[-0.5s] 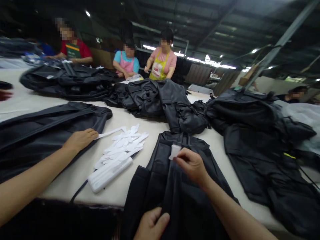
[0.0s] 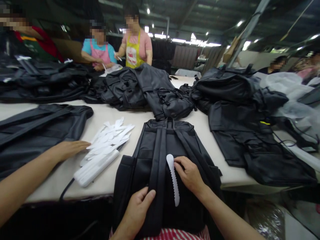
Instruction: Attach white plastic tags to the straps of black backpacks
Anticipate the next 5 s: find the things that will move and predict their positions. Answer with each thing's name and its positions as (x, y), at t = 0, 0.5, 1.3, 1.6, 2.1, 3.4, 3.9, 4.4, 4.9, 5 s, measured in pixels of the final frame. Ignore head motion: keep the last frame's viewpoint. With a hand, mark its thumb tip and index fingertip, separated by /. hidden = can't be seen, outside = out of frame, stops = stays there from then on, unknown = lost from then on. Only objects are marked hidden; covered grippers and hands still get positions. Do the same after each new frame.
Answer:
black backpack: (167, 177) (169, 176) (173, 176) (173, 175) (172, 173) (173, 168) (174, 170) (176, 172) stops
white serrated plastic tag: (174, 180) (174, 180) (163, 189) (162, 191) (161, 193) (142, 188) (147, 186) (142, 186) stops
left hand: (156, 190)/(160, 189) (157, 190)/(161, 189) (143, 183)/(147, 188) (147, 187)/(145, 177) (144, 187)/(144, 183) (147, 188)/(148, 185) (148, 195)/(152, 200) (139, 189)/(143, 192) (137, 189)/(139, 193) (137, 190)/(139, 193)
right hand: (176, 164)/(173, 163) (171, 173)/(171, 166) (169, 191)/(168, 196) (157, 191)/(153, 193) (151, 189)/(146, 186) (150, 188)/(146, 193) (149, 183)/(151, 188) (146, 185)/(148, 188) (143, 187)/(148, 189) (143, 188)/(148, 190)

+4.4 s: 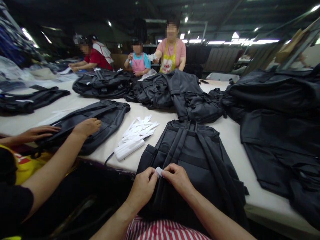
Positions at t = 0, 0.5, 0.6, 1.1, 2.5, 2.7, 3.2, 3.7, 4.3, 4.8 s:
left hand: (157, 172)/(159, 176) (156, 172)/(156, 176) (155, 172)/(156, 176) (154, 176)/(157, 178) (159, 171)/(159, 176) (157, 172)/(159, 175) (154, 170)/(155, 174) (154, 162)/(154, 166) stops
right hand: (163, 172)/(164, 175) (160, 173)/(164, 176) (160, 174)/(164, 177) (159, 173)/(163, 174) (161, 172)/(162, 174) (162, 171)/(163, 175) (164, 172)/(166, 176) (163, 170)/(165, 174) (167, 168)/(168, 169) (163, 170)/(164, 165)

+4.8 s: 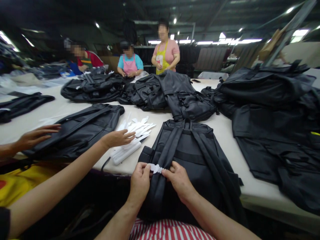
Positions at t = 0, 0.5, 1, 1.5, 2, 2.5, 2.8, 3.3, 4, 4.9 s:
black backpack: (186, 170) (187, 172) (188, 173) (186, 172) (187, 178) (189, 190) (187, 183) (187, 177) (189, 179) (193, 179)
left hand: (150, 164)/(150, 168) (155, 162)/(154, 165) (156, 164)/(154, 165) (169, 192)/(173, 183) (197, 203)/(199, 194) (197, 189)/(202, 186) (195, 182)/(199, 179) (200, 182)/(202, 179) (207, 202)/(206, 202) (200, 212)/(202, 211)
right hand: (161, 171)/(162, 165) (170, 162)/(167, 160) (172, 173)/(166, 167) (236, 185)/(233, 180) (249, 203)/(241, 204) (201, 160)/(196, 162) (203, 211)/(194, 195) (200, 203)/(204, 213) (207, 180)/(202, 177) (210, 200)/(203, 199)

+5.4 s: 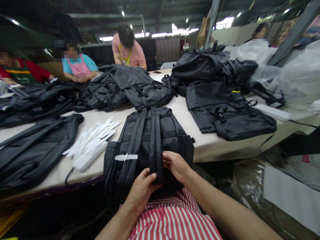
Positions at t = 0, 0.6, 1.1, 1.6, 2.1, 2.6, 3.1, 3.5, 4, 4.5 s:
left hand: (156, 174)/(156, 170) (156, 174)/(155, 169) (156, 174)/(155, 170) (155, 174)/(154, 170) (155, 176)/(154, 173) (157, 179)/(156, 175) (151, 167)/(155, 164) (156, 166)/(159, 165) (152, 160)/(155, 161) (149, 159)/(151, 161)
right hand: (162, 155)/(161, 156) (160, 156)/(159, 157) (164, 152)/(163, 152) (159, 154)/(155, 163) (161, 149)/(158, 153) (154, 164)/(156, 166) (154, 166)/(156, 169) (157, 164)/(160, 172) (156, 163)/(155, 162) (157, 167)/(147, 161)

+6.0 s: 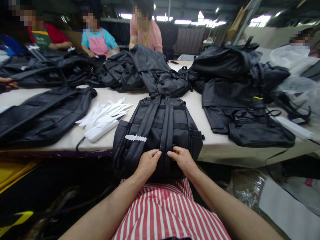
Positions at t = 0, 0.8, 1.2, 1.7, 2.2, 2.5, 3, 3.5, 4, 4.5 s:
left hand: (161, 152)/(164, 151) (163, 151)/(160, 155) (167, 150)/(163, 154) (165, 150)/(164, 156) (163, 149)/(165, 152) (164, 150)/(165, 150) (167, 149)/(167, 150) (168, 150)/(169, 151) (167, 151)/(166, 153) (165, 152)/(167, 154)
right hand: (167, 153)/(173, 157) (167, 153)/(167, 151) (171, 152)/(171, 153) (168, 151)/(167, 154) (167, 150)/(165, 152) (168, 150)/(167, 152) (177, 147)/(173, 146) (169, 145)/(173, 146) (158, 122)/(157, 121) (116, 116)/(113, 115)

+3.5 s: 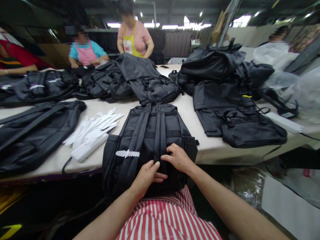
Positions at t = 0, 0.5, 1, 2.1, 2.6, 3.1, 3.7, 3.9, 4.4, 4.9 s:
white serrated plastic tag: hidden hidden hidden (100, 131) (98, 130) (111, 112) (190, 154) (194, 159) (184, 153) (184, 155)
left hand: (161, 162)/(162, 162) (160, 163)/(161, 164) (159, 163)/(161, 165) (152, 162)/(160, 162) unknown
right hand: (162, 157)/(166, 156) (147, 134)/(147, 133) (104, 130)/(101, 129) (102, 132)/(105, 132) (102, 130)/(104, 134) (111, 109)/(112, 113) (182, 146)/(183, 151) (187, 151)/(186, 157) (178, 155)/(177, 146) (178, 154)/(176, 150)

